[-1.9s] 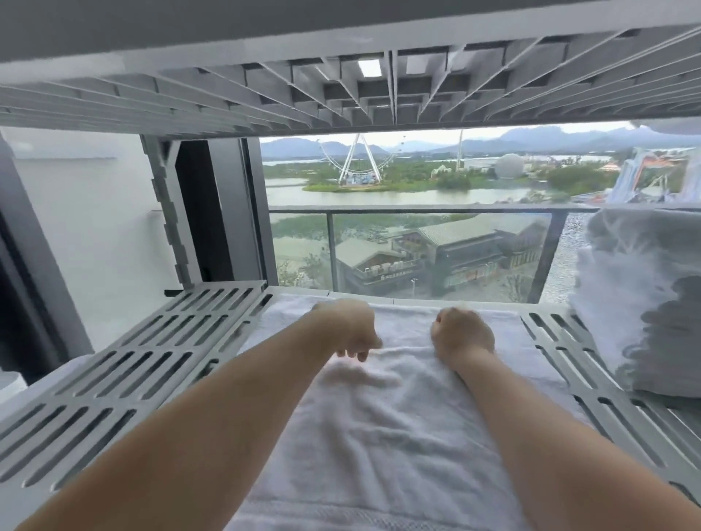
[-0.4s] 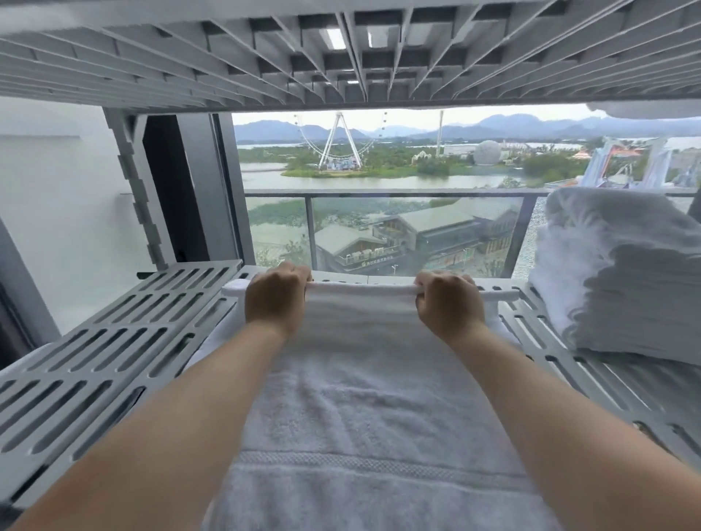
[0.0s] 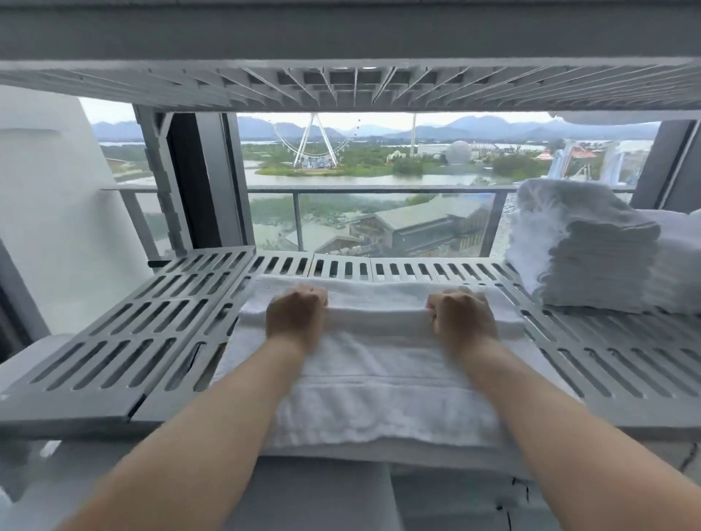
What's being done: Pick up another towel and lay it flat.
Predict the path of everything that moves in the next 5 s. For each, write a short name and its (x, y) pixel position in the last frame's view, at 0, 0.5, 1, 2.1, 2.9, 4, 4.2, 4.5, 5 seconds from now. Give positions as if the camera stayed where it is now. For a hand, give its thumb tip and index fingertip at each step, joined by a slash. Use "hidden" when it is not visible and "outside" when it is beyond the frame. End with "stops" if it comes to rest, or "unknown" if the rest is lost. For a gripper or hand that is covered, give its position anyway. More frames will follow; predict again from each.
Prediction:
white terry towel: (381, 356) (379, 359) (385, 359) (381, 363) (395, 387) (398, 369) (390, 348) (382, 316) (378, 324)
left hand: (307, 305)/(320, 309) (303, 319)/(316, 322) (299, 324)/(314, 331) (348, 368)/(354, 356) (333, 471)/(347, 414) (289, 369)/(299, 376) (287, 323)/(304, 331) (302, 266)/(315, 271) (327, 283)/(326, 289)
right hand: (444, 310)/(432, 310) (454, 318)/(445, 320) (451, 322)/(445, 322) (406, 375)/(405, 361) (466, 478)/(445, 422) (501, 389)/(475, 378) (485, 326)/(466, 320) (457, 275)/(440, 270) (434, 294)/(435, 304)

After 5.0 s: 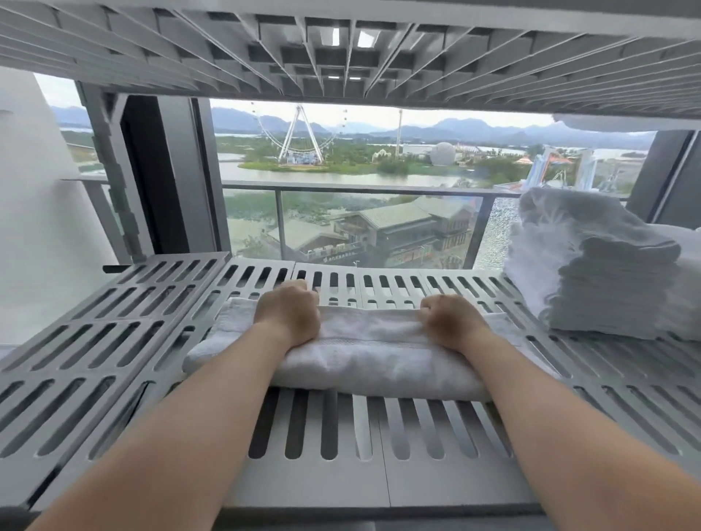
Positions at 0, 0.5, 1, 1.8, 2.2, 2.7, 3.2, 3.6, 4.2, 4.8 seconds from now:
white terry towel: (367, 349) (371, 350) (353, 350) (362, 349) (368, 350) (361, 346) (361, 358) (320, 351) (278, 342) (303, 337)
left hand: (309, 302)/(308, 308) (303, 309)/(315, 303) (427, 322)/(428, 325) (442, 311)/(440, 309) (458, 320)/(447, 323) (439, 322)/(431, 316) (376, 334)/(352, 310) (265, 316)/(258, 311) (204, 270)/(233, 292) (191, 246)/(235, 264)
right hand: (431, 316)/(433, 327) (422, 300)/(430, 304) (472, 312)/(484, 304) (480, 306)/(509, 327) (475, 312)/(494, 325) (480, 293)/(476, 309) (405, 245)/(400, 254) (291, 272)/(296, 276) (231, 285)/(238, 312) (227, 316)/(237, 315)

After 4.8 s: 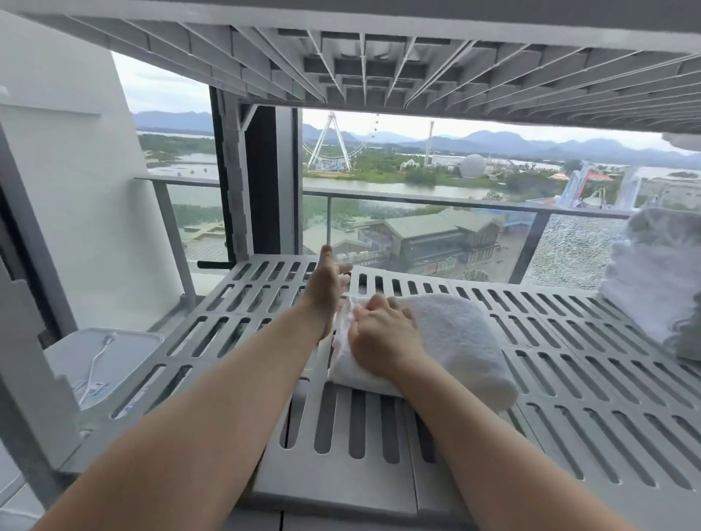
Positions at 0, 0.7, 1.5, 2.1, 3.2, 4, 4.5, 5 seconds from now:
white terry towel: (430, 345) (445, 350) (506, 417) (675, 433) outside outside outside outside
left hand: (330, 249)/(357, 268) (393, 310)/(398, 296) (459, 406)/(455, 382) (616, 409)/(608, 358) outside outside outside outside
right hand: (359, 319)/(358, 317) (428, 358)/(415, 369) (551, 435)/(573, 429) outside outside outside outside outside

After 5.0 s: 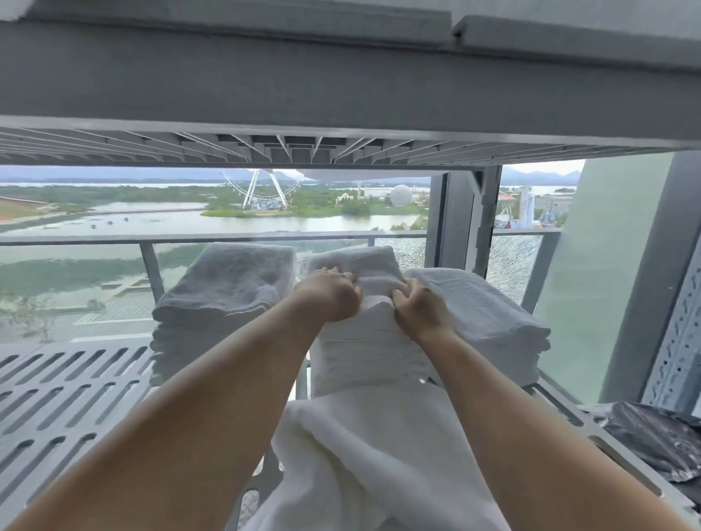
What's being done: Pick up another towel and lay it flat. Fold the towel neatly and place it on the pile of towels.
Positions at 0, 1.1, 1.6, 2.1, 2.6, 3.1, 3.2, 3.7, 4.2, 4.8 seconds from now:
white terry towel: (378, 460) (380, 498) (320, 497) outside outside outside outside outside outside outside
left hand: (358, 284)/(350, 274) (326, 444)/(304, 411) (243, 431)/(254, 447) outside outside outside outside outside outside outside
right hand: (399, 290)/(402, 288) (316, 497)/(372, 458) (313, 451)/(323, 458) outside outside outside outside outside outside (3, 373)/(61, 354)

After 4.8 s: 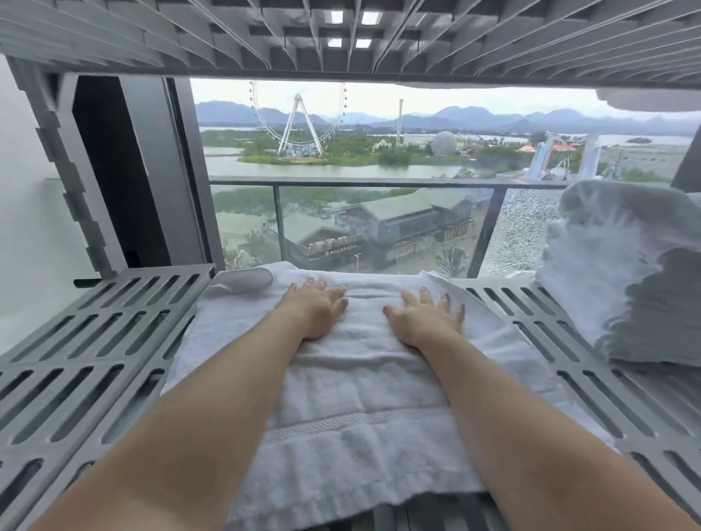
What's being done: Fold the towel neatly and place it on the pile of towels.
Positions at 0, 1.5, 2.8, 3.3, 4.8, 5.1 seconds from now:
white terry towel: (367, 378) (373, 348) (394, 424) (376, 527) (368, 367) (364, 359)
left hand: (344, 297)/(340, 284) (354, 401)/(339, 351) (273, 512)/(290, 511) outside (325, 288)/(303, 273) (314, 275)/(316, 272)
right hand: (388, 303)/(408, 289) (408, 389)/(392, 359) (513, 504)/(497, 476) outside (403, 289)/(394, 284) (414, 280)/(408, 278)

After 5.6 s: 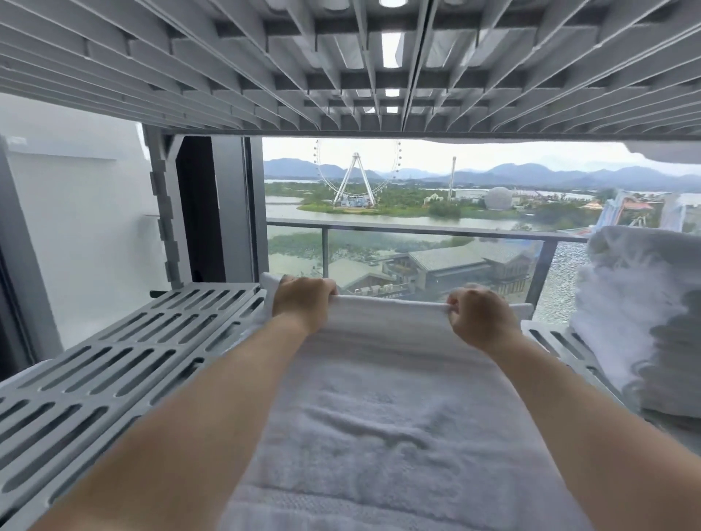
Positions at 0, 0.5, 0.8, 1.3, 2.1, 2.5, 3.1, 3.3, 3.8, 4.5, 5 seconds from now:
white terry towel: (392, 411) (386, 456) (374, 459) (381, 457) (370, 450) (356, 485) (345, 518) (354, 497) (386, 398) (387, 384) (382, 384)
left hand: (315, 295)/(331, 300) (291, 377)/(312, 384) (280, 391)/(295, 401) (288, 367)/(298, 385) (304, 361)/(293, 347) outside/(295, 489) outside (187, 529)/(238, 524) (267, 333)/(284, 344) (312, 345)/(327, 334) (353, 360)/(349, 337)
right hand: (455, 306)/(454, 311) (493, 410)/(476, 415) (494, 420)/(483, 415) (478, 397)/(481, 421) (424, 370)/(439, 346) (380, 530)/outside outside outside (543, 394)/(527, 376) (473, 354)/(469, 351) (418, 375)/(429, 366)

